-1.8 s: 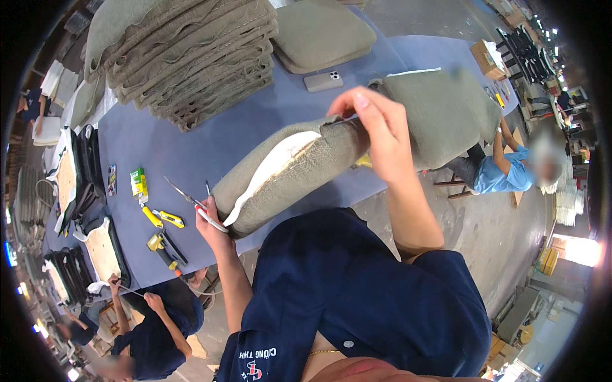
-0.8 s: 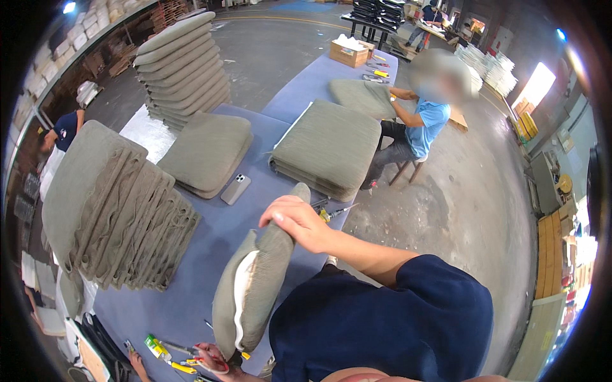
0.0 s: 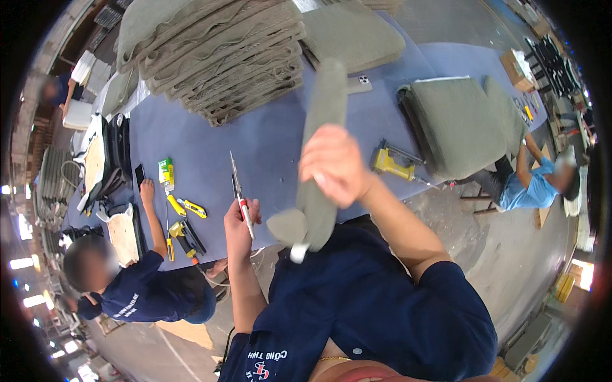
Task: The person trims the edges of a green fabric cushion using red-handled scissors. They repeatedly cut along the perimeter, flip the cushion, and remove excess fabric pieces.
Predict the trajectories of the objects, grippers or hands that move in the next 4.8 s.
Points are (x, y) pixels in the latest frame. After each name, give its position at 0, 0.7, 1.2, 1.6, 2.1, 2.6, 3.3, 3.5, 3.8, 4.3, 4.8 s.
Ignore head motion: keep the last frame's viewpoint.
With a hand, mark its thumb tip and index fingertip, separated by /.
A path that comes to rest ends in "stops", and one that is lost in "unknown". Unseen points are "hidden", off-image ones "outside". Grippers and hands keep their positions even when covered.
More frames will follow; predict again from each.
green fabric cushion: (322, 158) (233, 180) (250, 177) (286, 162) (294, 179) stops
red-handled scissors: (240, 196) (200, 153) (194, 177) (213, 209) (224, 227) (208, 221) (228, 211) (216, 203) (226, 210) stops
left hand: (255, 202)/(254, 207) (210, 166)/(197, 160) (199, 183)/(187, 179) (215, 207)/(216, 200) (228, 219)/(239, 222) (214, 225)/(209, 224) (234, 222)/(222, 217) (227, 211)/(210, 206) (233, 218)/(215, 214) stops
right hand: (312, 177)/(312, 176) (314, 200)/(311, 205) (319, 186)/(307, 194) (345, 160)/(355, 146) (401, 237)/(405, 230) (402, 200)/(401, 195) (399, 208)/(397, 206) (398, 188)/(397, 183) (398, 253)/(396, 251) (351, 318)/(343, 318) (396, 289)/(395, 291)

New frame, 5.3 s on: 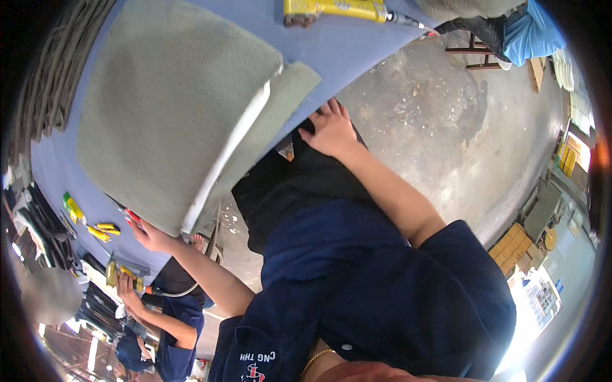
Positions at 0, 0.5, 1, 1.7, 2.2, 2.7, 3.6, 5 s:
green fabric cushion: (177, 115) (177, 115) (177, 115) (177, 115) (182, 112) (178, 128) (179, 134) (183, 137)
red-handled scissors: (126, 212) (124, 205) (128, 210) (135, 220) stops
left hand: (141, 220)/(132, 218) (137, 206)/(128, 207) (141, 209)/(131, 209) (146, 224)/(137, 225) (191, 193)/(177, 188) (243, 101)/(217, 80) unknown
right hand: (303, 131)/(306, 107) (303, 132)/(302, 106) (321, 132)/(324, 119) (272, 77)/(284, 49) (286, 62)/(283, 46) (286, 79)/(290, 71) (290, 75)/(296, 74) (290, 101)/(294, 94)

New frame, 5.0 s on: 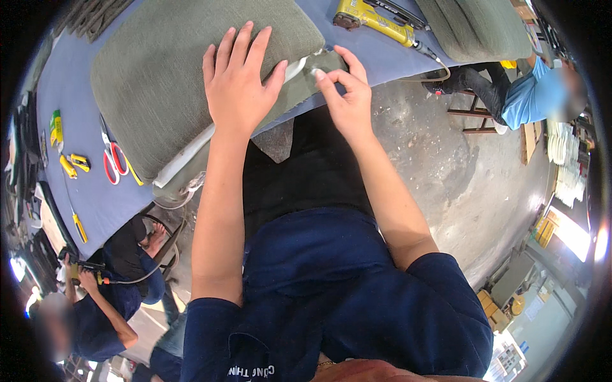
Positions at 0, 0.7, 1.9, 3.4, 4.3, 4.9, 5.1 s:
green fabric cushion: (199, 86) (206, 80) (199, 67) outside (106, 76) (130, 51) (100, 112)
red-handled scissors: (109, 149) (109, 149) (109, 149) (109, 149) (120, 157) (116, 201) (112, 222)
left hand: (280, 62)/(270, 31) (240, 140)/(236, 126) (137, 150)/(157, 130) (218, 164)/(222, 149) (134, 171)/(120, 172) (138, 191)/(136, 202) (127, 216)/(122, 228)
right hand: (317, 79)/(322, 76) (307, 82)/(315, 76) (272, 90)/(248, 115) (56, 232)/(27, 157) unknown

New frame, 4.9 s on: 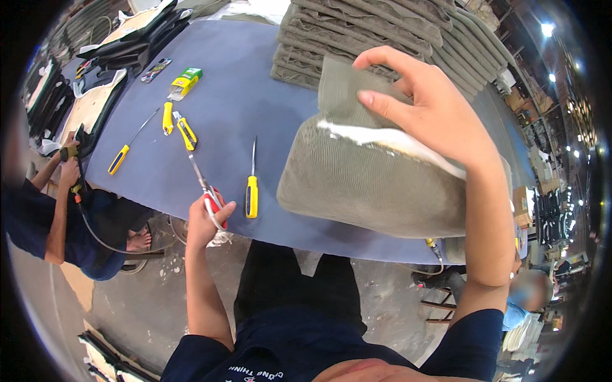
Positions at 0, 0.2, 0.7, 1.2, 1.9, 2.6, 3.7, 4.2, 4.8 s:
green fabric cushion: (382, 177) (371, 186) (379, 212) (374, 215) (384, 217) (376, 241) (377, 230) stops
red-handled scissors: (207, 189) (206, 198) (236, 178) (240, 187) (208, 195) (212, 193) (215, 186) stops
left hand: (232, 205)/(220, 208) (223, 211)/(208, 212) (271, 197)/(251, 202) (266, 209)/(244, 209) (160, 201)/(172, 169) (158, 184)/(166, 156) (160, 183)/(171, 154) (160, 185)/(168, 161) (159, 182)/(170, 152)
right hand: (369, 107)/(365, 75) (379, 115)/(360, 86) (347, 186)/(331, 171) (340, 181)/(329, 165) (340, 189)/(348, 177) (330, 206)/(338, 199) (324, 189)/(327, 184) (328, 190)/(327, 181) (329, 186)/(321, 178)

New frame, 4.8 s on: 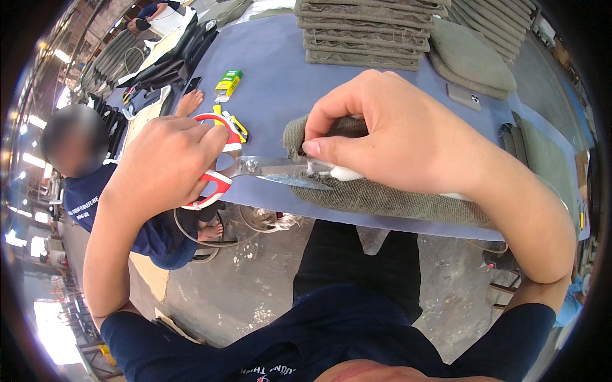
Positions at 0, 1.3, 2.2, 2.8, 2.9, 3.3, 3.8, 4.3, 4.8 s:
green fabric cushion: (392, 191) (387, 178) (388, 185) (415, 164) (423, 160) (413, 146) (378, 158) (370, 147) (386, 148)
red-handled scissors: (248, 166) (240, 147) (251, 156) (231, 183) (239, 151) (296, 183) (244, 149) (260, 150) (282, 146)
left hand: (199, 168)/(200, 143) (189, 150)/(186, 126) (191, 159)/(185, 141) (234, 153)/(231, 121) (241, 150)/(233, 127) (305, 190)/(295, 198) (229, 169)/(278, 171) (278, 191)/(309, 161) (289, 166)/(282, 154)
right hand: (324, 148)/(325, 143) (319, 129)/(334, 126) (314, 135)/(329, 131) (349, 142)/(343, 115) (375, 141)/(354, 107) (349, 106)/(354, 91) (346, 99)/(362, 90) (372, 111)/(349, 80) (354, 120)/(350, 96)

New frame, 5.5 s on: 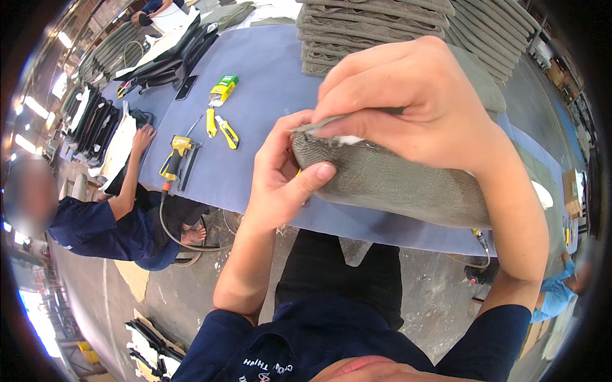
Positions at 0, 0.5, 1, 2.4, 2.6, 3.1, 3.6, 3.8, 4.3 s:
green fabric cushion: (397, 177) (396, 179) (349, 204) (317, 175) (312, 170) (312, 173) (318, 174) (333, 168) (360, 178)
red-handled scissors: (266, 169) (255, 189) (276, 167) (370, 199) (366, 190) (370, 184) (390, 192) (376, 238) (278, 175)
left hand: (333, 167)/(315, 111) (330, 170)/(306, 116) (278, 186)/(267, 177) (448, 275)/(495, 214) (447, 269)/(497, 199) (461, 245)/(502, 160) (491, 248)/(520, 192) (462, 286)/(480, 234) (287, 188)/(276, 184)
right hand: (337, 131)/(329, 114) (336, 111)/(331, 99) (330, 154)/(318, 143) (319, 133)/(309, 127) (318, 133)/(307, 126) (314, 137)/(305, 130) (313, 135)/(302, 127) (319, 117)/(311, 110) (327, 115)/(329, 99)

